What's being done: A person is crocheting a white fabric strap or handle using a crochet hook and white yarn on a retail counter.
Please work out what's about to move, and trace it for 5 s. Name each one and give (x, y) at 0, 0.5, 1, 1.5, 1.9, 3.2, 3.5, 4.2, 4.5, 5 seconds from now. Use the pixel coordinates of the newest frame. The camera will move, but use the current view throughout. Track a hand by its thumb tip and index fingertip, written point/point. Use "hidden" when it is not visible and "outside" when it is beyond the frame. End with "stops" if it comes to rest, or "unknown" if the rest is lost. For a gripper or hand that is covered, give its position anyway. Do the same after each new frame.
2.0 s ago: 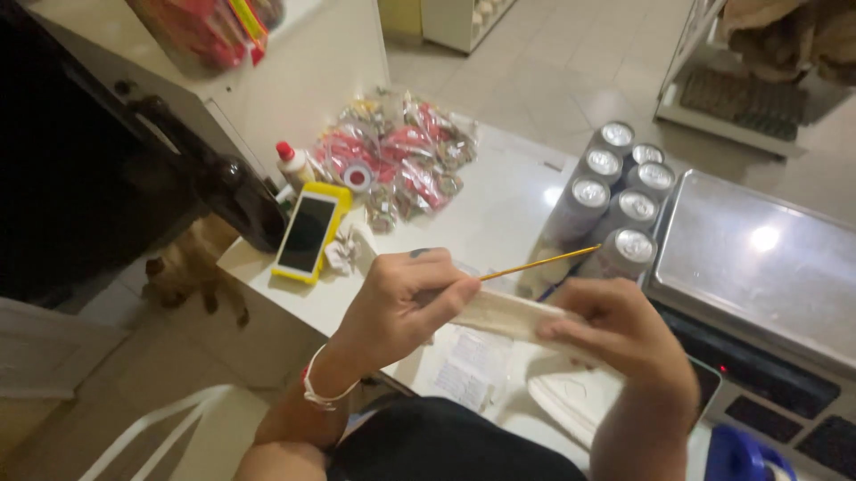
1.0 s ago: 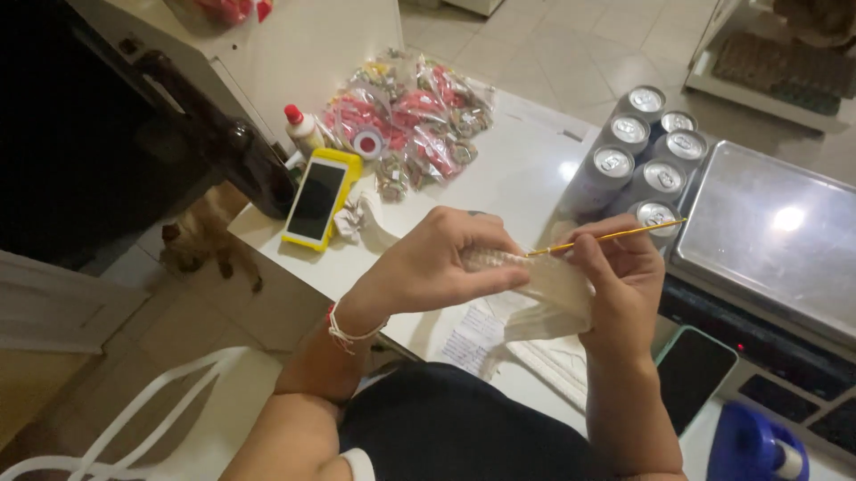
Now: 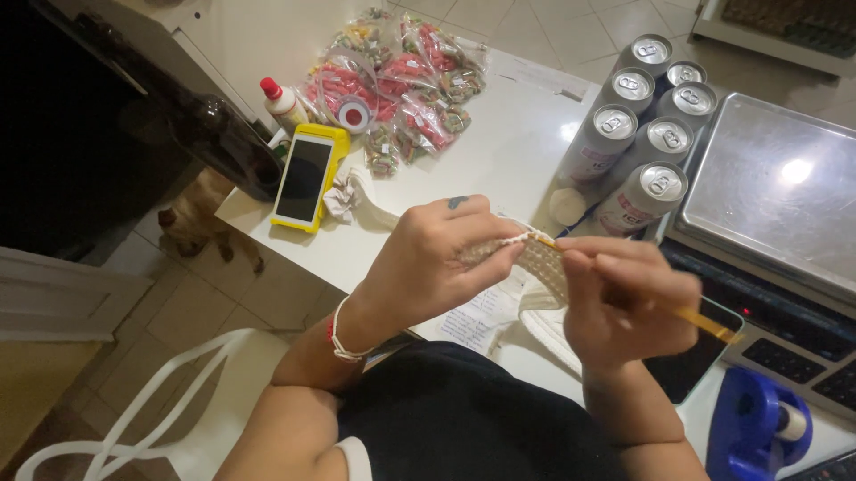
yellow crochet hook: (629, 285) (605, 261) (622, 235) (591, 287) (604, 274) (599, 237) (656, 257) (555, 283) (615, 272) (622, 237)
white crocheted fabric strap: (532, 258) (539, 262) (521, 275) (535, 266) (534, 286) (527, 292) (524, 279) (527, 263) (534, 276) (523, 278)
left hand: (520, 248)/(526, 236) (532, 264)/(548, 230) (522, 267)/(534, 253) (534, 247)/(527, 234) (541, 285)/(558, 251) (540, 295)/(539, 286) (539, 278)/(540, 264) (532, 268)/(536, 249) (539, 277)/(546, 253) (530, 273)/(534, 258)
right hand: (574, 251)/(609, 261) (577, 256)/(606, 259) (601, 235)/(634, 235) (566, 275)/(590, 302) (584, 274)/(613, 280) (594, 234)/(608, 238) (612, 244)/(662, 254) (537, 282)/(544, 303) (598, 274)/(631, 278) (612, 231)/(643, 232)

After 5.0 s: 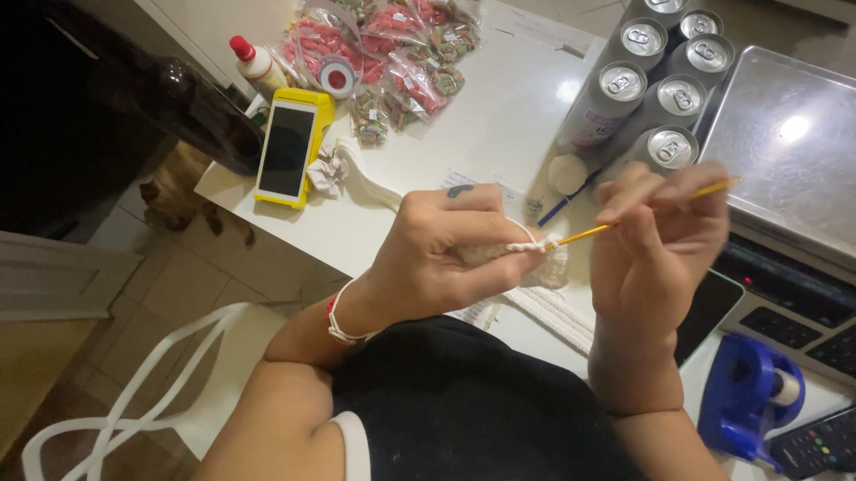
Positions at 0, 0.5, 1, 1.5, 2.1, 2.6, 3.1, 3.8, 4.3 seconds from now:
yellow crochet hook: (639, 214) (614, 283) (631, 249) (660, 225) (595, 212) (675, 245) (557, 287) (665, 233) (615, 223)
white crocheted fabric strap: (530, 261) (545, 239) (545, 269) (526, 291) (525, 273) (529, 250) (541, 235) (550, 253) (554, 267)
left hand: (537, 256)/(542, 239) (547, 222)/(527, 215) (551, 269)/(540, 262) (538, 295)/(529, 298) (538, 278)/(526, 278) (547, 254)/(540, 239) (545, 236)/(534, 225) (540, 255)/(547, 239) (547, 265)/(545, 254)
right hand: (628, 207)/(663, 207) (589, 257)/(628, 295) (620, 248)/(652, 248) (650, 233)/(667, 228) (602, 200)/(613, 210) (641, 230)/(681, 243) (552, 258)/(556, 290) (656, 233)/(676, 229) (623, 212)/(650, 213)

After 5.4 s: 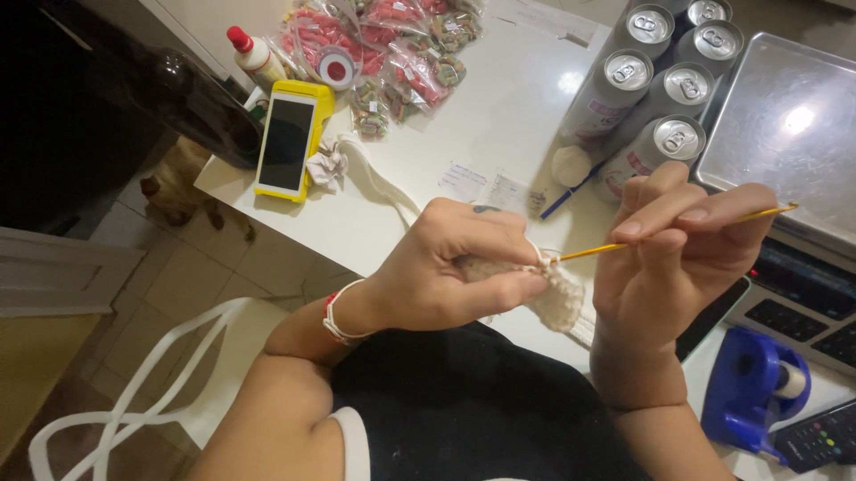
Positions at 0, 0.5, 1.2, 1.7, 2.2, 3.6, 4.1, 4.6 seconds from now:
yellow crochet hook: (671, 232) (639, 217) (672, 234) (588, 310) (593, 257) (626, 263) (675, 237) (605, 211)
white crocheted fabric strap: (542, 287) (518, 300) (528, 252) (544, 232) (529, 239) (558, 262) (530, 301) (520, 287)
left hand: (543, 281)/(536, 284) (534, 294)/(529, 296) (548, 257)/(533, 240) (543, 240)/(536, 221) (540, 248)/(536, 226) (547, 268)/(564, 221) (542, 299)/(530, 302) (532, 284)/(528, 283)
right hand: (667, 234)/(688, 230) (639, 212)/(660, 210) (655, 214)/(692, 230) (564, 256)/(555, 261) (568, 260)/(583, 267) (617, 281)/(655, 275) (677, 240)/(689, 233) (613, 195)/(624, 205)

